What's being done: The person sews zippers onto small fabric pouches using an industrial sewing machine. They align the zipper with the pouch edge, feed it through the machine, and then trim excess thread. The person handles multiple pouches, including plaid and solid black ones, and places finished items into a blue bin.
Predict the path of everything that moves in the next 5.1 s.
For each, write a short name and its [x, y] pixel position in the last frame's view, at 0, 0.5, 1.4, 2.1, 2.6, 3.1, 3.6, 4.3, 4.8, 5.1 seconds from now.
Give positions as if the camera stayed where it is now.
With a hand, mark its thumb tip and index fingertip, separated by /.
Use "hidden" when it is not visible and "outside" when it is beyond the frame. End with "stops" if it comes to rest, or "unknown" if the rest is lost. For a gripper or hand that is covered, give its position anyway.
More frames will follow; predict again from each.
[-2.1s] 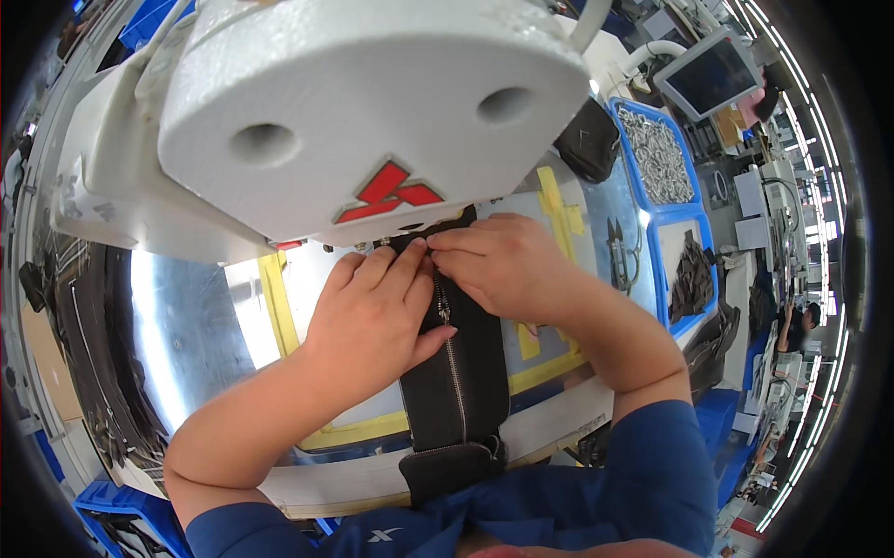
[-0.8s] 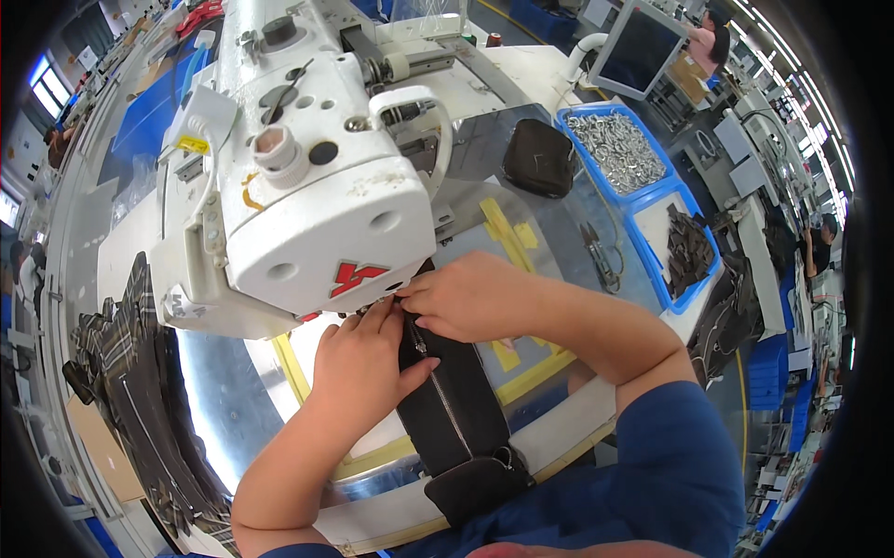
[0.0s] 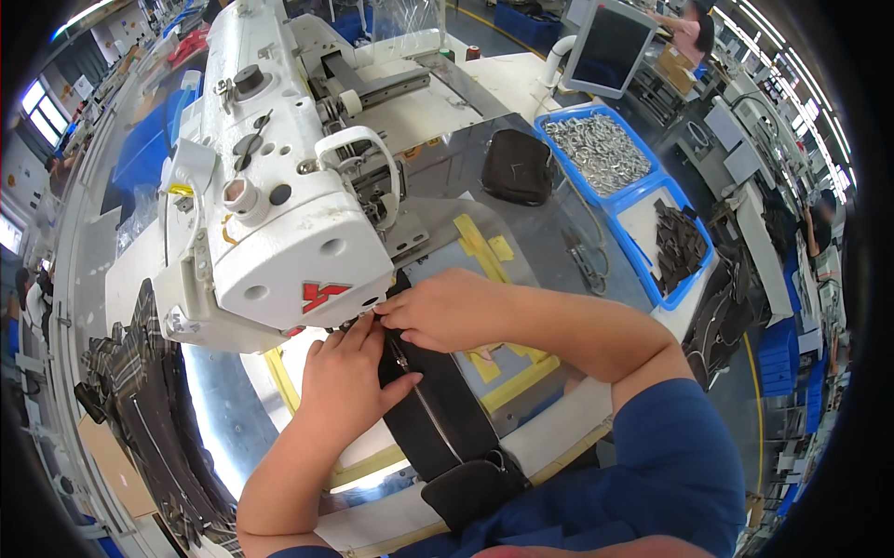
long black zippered fabric panel: [433, 407] [454, 391] stops
silver metal D-ring: hidden hidden hidden [426, 292] [433, 294] [420, 314] [415, 313] hidden hidden hidden
left hand: [412, 383]/[377, 327] [436, 379]/[405, 320] [441, 375]/[420, 333] [436, 378]/[418, 331] [437, 379]/[418, 329] [438, 380]/[423, 325] [438, 379]/[414, 323] [438, 382]/[415, 320] stops
right hand: [412, 339]/[402, 323] [519, 199]/[514, 186] [614, 162]/[608, 153] [432, 291]/[416, 280] [434, 301]/[425, 292] [431, 308]/[423, 303] [427, 307]/[418, 304] [418, 299]/[421, 292] [444, 320]/[418, 301] [439, 315]/[416, 299]

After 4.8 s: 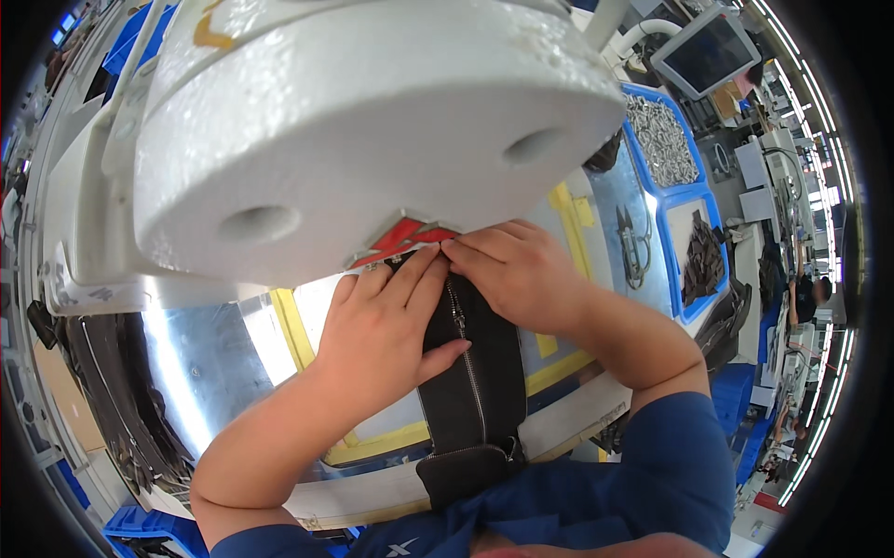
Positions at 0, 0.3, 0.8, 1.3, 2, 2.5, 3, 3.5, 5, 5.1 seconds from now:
long black zippered fabric panel: [471, 372] [471, 370] [470, 372] [439, 374] [440, 372] [443, 378] [445, 384] [448, 386] [445, 380] [445, 387]
left hand: [451, 347]/[439, 262] [453, 344]/[440, 262] [446, 335]/[432, 265] [422, 319]/[399, 265] [422, 327]/[398, 257] [435, 361]/[394, 257] [437, 389]/[386, 262] [438, 385]/[383, 253] [431, 375]/[385, 249] [426, 375]/[382, 249]
right hand: [476, 274]/[451, 245] [472, 267]/[449, 242] [459, 264]/[449, 246] [435, 269]/[426, 257] [435, 286]/[425, 257] [418, 330]/[420, 253] [419, 328]/[423, 251] [417, 319]/[420, 241] [420, 326]/[420, 268] [432, 345]/[426, 314]

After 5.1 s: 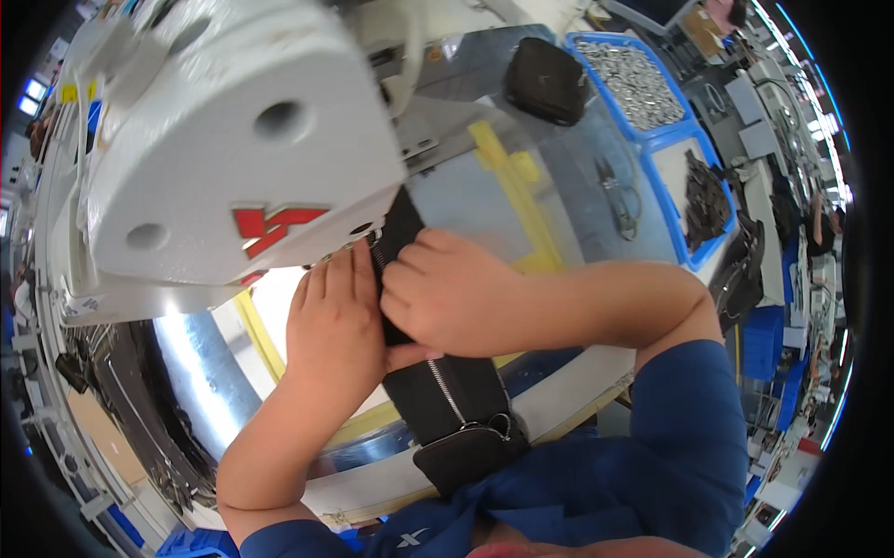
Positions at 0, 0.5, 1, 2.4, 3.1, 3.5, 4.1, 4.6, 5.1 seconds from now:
long black zippered fabric panel: [436, 367] [420, 380] [428, 359] stops
small black pouch with gray lining: [545, 81] [545, 81] [551, 67] [402, 349] [409, 366] [407, 350] [389, 291] [378, 293] [371, 287]
left hand: [423, 358]/[355, 243] [392, 360]/[352, 246] [395, 338]/[356, 287] [351, 310]/[338, 292] [346, 310]/[343, 305] [345, 302]/[343, 297] [333, 250]/[318, 241] [327, 252]/[316, 228] [324, 256]/[316, 231]
right hand: [420, 328]/[409, 298] [421, 356]/[433, 341] [513, 101]/[511, 86] [417, 290]/[408, 285] [399, 296]/[405, 286] [396, 283]/[401, 277] [378, 214]/[392, 211] [385, 210]/[395, 205] [376, 210]/[390, 204]

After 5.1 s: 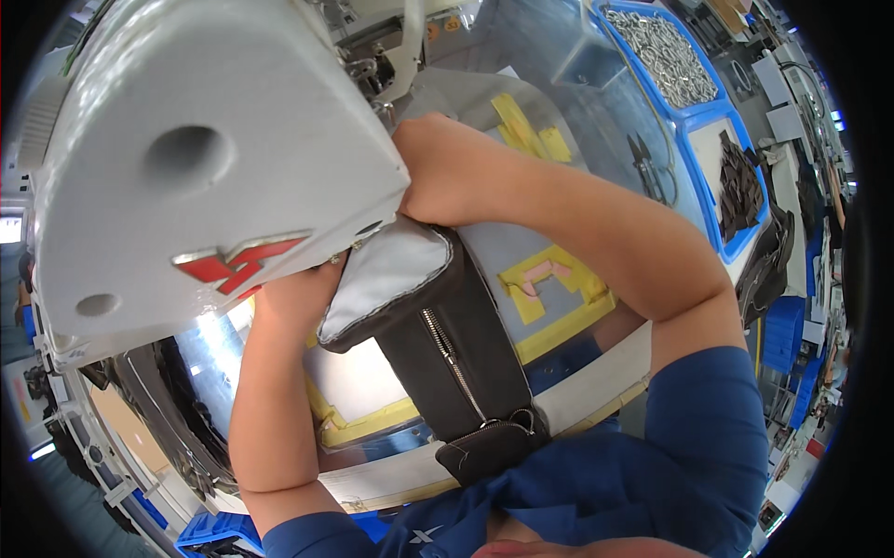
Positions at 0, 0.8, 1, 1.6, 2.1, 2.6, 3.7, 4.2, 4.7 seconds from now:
long black zippered fabric panel: [444, 346] [444, 346] [444, 346] [444, 346] [444, 346] [444, 346] [448, 368] [450, 361] [450, 352]
small black pouch with gray lining: [390, 279] [425, 267] [427, 269] [430, 266] [431, 269] [429, 276] [401, 256] [399, 253] [386, 250]
left hand: [341, 244]/[331, 217] [350, 235]/[342, 213] [347, 235]/[339, 214] [348, 237]/[338, 215] [346, 233]/[336, 221] [386, 356]/[389, 277] [388, 335]/[415, 258] stops
right hand: [394, 195]/[410, 187] [417, 182]/[425, 176] [414, 181]/[424, 173] [419, 178]/[428, 172] [413, 185]/[422, 177] [414, 186]/[432, 177] [405, 191]/[420, 186] [403, 194]/[415, 185] [405, 203]/[422, 195]

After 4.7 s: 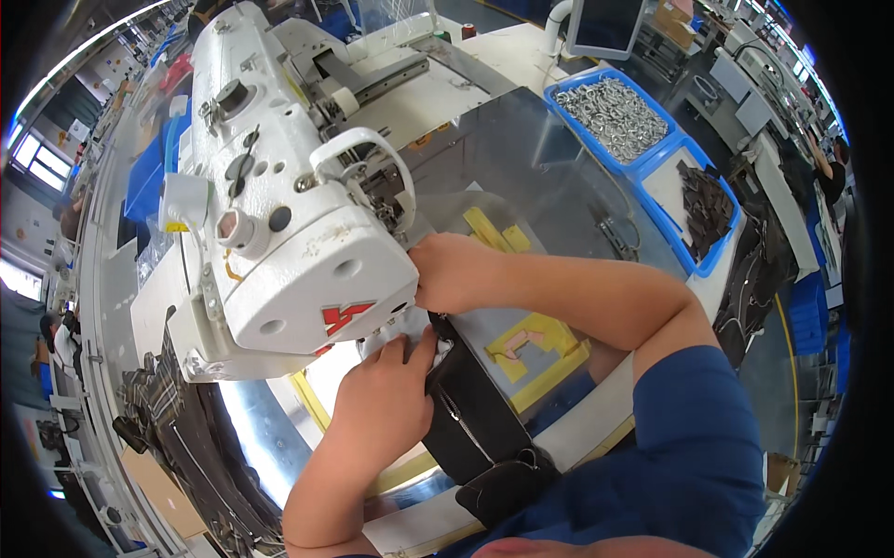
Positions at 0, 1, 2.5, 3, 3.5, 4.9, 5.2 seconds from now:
long black zippered fabric panel: [465, 405] [476, 403] [510, 447] [496, 500] [487, 510] hidden [784, 313]
small black pouch with gray lining: [407, 332] [420, 319] [411, 359] [415, 374] [419, 389] hidden [831, 232]
left hand: [418, 396]/[425, 335] [429, 393]/[446, 330] [411, 415]/[338, 385] [393, 435]/[392, 372] [405, 491]/[394, 403] [428, 357]/[415, 326] [427, 362]/[415, 331]
right hand: [417, 295]/[431, 287] [432, 280]/[433, 274] [481, 374]/[466, 346] [516, 450]/[459, 388] [514, 427]/[462, 384] unknown

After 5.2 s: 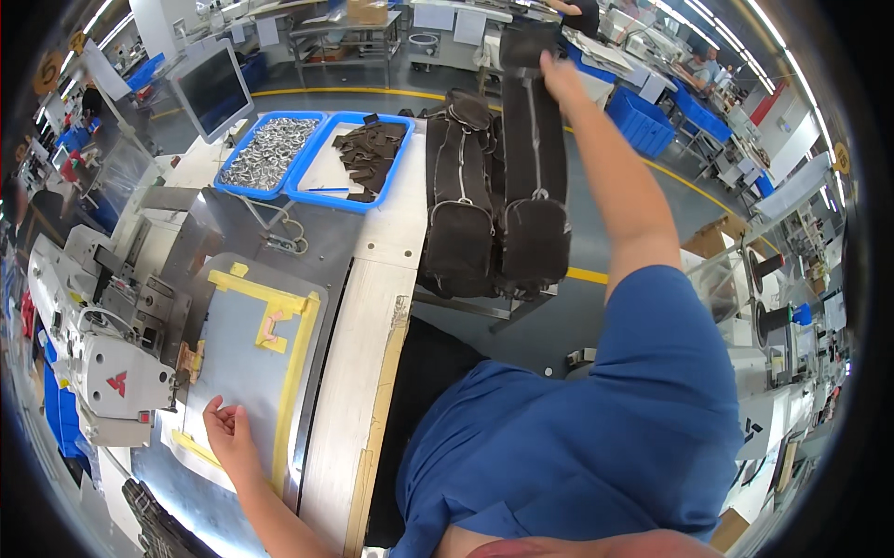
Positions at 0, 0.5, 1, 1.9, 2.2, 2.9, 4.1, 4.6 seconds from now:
long black zippered fabric panel: [534, 146] [488, 203] hidden hidden hidden hidden hidden hidden
left hand: [238, 410]/[221, 396] [248, 419]/[228, 407] [214, 483]/[200, 486] outside outside unknown
right hand: [540, 52]/[549, 65] [483, 183]/[491, 177] [352, 255]/[349, 251] [338, 313]/[337, 305] [330, 321]/[327, 312] [329, 274]/[331, 269] [320, 292]/[333, 287] [323, 308]/[330, 301]

